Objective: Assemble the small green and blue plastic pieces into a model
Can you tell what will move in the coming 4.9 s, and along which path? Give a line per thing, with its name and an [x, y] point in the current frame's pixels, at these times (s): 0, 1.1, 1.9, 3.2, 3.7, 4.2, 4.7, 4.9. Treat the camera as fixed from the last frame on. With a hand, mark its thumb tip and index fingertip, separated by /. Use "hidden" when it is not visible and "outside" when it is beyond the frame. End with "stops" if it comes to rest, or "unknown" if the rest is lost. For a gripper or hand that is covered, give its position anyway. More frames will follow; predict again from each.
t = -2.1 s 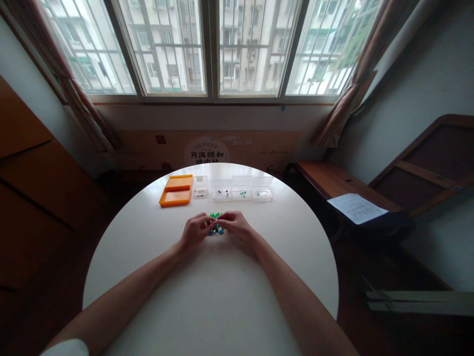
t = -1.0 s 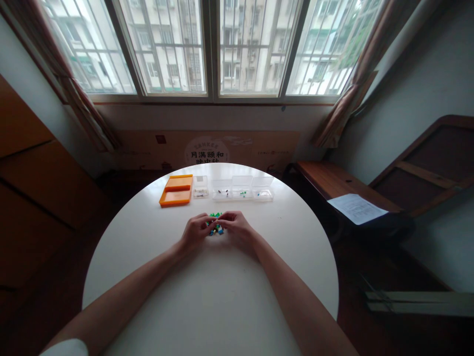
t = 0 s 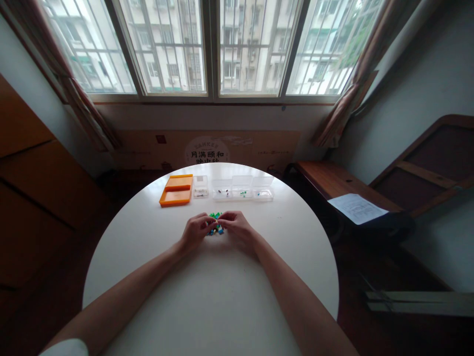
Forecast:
small pale piece: [216, 220] [199, 200] [198, 189] hidden hidden hidden hidden hidden
left hand: [216, 224]/[216, 224] [198, 202]/[199, 200] [197, 189]/[198, 189] [204, 215]/[207, 214] [211, 227]/[212, 226] [212, 224]/[215, 218] stops
right hand: [218, 222]/[217, 221] [225, 214]/[224, 217] [225, 215]/[224, 218] [219, 225]/[213, 223] [218, 227]/[214, 225] [218, 223]/[215, 222] stops

